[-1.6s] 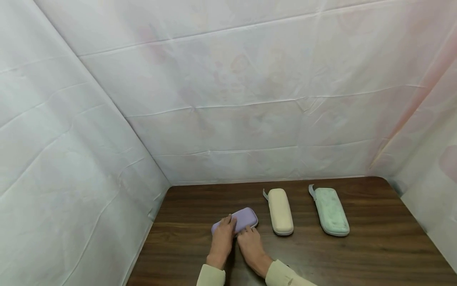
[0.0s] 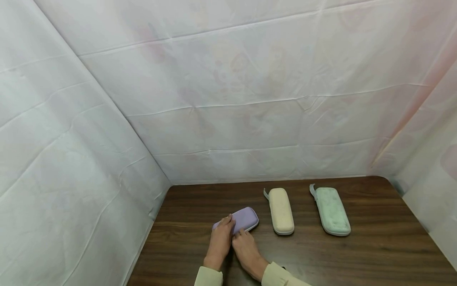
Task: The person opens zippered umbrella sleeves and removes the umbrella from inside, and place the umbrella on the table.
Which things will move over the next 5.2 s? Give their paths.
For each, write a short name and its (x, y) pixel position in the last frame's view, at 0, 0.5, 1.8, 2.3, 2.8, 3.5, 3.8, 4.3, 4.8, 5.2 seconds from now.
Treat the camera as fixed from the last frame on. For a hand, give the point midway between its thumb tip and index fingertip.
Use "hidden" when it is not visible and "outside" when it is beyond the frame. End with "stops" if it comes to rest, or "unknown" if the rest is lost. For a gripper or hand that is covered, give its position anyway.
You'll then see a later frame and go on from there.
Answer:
left hand: (232, 228) (232, 228) (231, 231) (225, 229) (225, 229) (229, 223) (230, 222) (232, 219) stops
right hand: (235, 244) (240, 228) (242, 226) (242, 229) (242, 231) (244, 235) (243, 236) (241, 238) (241, 240) (239, 241)

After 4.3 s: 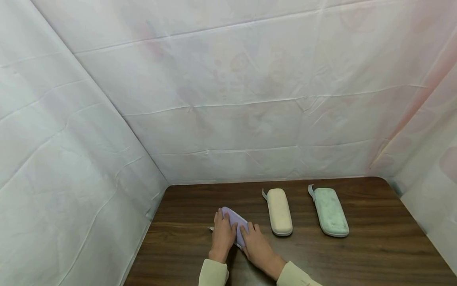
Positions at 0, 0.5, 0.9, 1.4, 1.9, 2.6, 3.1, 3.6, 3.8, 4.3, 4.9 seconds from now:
left hand: (230, 219) (231, 219) (232, 218) (234, 218) (235, 218) (236, 217) (237, 217) (237, 217) (237, 218) (237, 218) (240, 233)
right hand: (240, 239) (239, 241) (237, 242) (235, 242) (235, 243) (234, 244) (233, 244) (232, 244) (231, 245) (235, 245) (248, 234)

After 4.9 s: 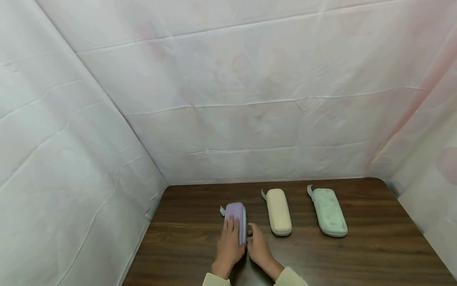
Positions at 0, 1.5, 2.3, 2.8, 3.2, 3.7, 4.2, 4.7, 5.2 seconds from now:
left hand: (239, 233) (228, 228) (220, 227) (215, 228) stops
right hand: (247, 234) (246, 236) (247, 233) (247, 231) (247, 228) (233, 228) (230, 232) stops

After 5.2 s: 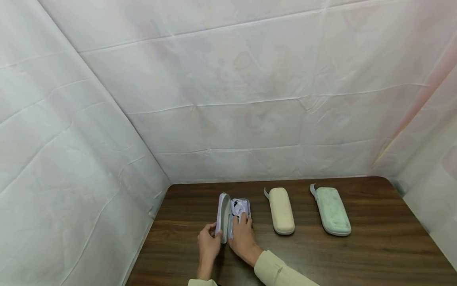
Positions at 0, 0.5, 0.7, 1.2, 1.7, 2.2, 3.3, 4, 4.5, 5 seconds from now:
purple zippered umbrella case: (232, 221) (232, 220) (232, 220) (232, 221) (232, 220) (233, 220) (232, 220) (231, 219) (226, 219) (218, 218)
folded purple umbrella: (241, 221) (240, 220) (241, 220) (240, 220) (242, 218) (242, 218) (244, 217) (244, 213) (245, 205) (247, 205)
left hand: (218, 230) (217, 230) (218, 230) (218, 230) (219, 230) (220, 230) (219, 229) (215, 229) (207, 229) (198, 228)
right hand: (231, 231) (232, 228) (233, 226) (232, 227) (235, 223) (236, 224) (240, 221) (239, 218) (242, 211) (244, 210)

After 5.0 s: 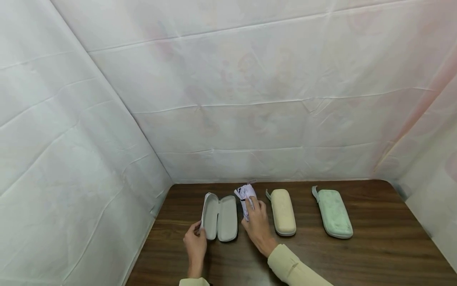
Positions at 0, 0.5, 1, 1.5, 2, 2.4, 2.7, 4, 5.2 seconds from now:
purple zippered umbrella case: (219, 218) (213, 215) (210, 211) (208, 208) stops
folded purple umbrella: (249, 206) (249, 209) (246, 210) (243, 209) stops
left hand: (200, 228) (193, 224) (190, 220) (189, 217) (190, 215) (193, 218) (204, 220) (279, 232) (293, 233)
right hand: (245, 210) (245, 213) (240, 215) (236, 214) (235, 215) (235, 215) (242, 214) (288, 206) (297, 204)

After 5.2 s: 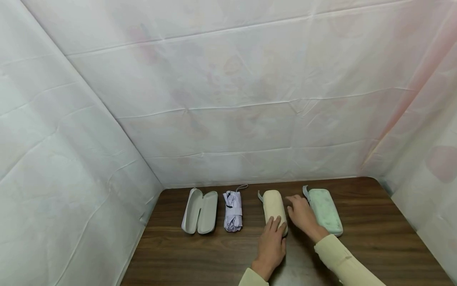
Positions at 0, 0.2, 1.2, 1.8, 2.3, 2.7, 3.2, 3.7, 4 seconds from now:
cream zippered umbrella case: (275, 213) (275, 214) (273, 222) (273, 225) stops
left hand: (285, 234) (284, 234) (276, 236) (271, 239) stops
right hand: (288, 204) (289, 204) (289, 201) (284, 206) (281, 211) stops

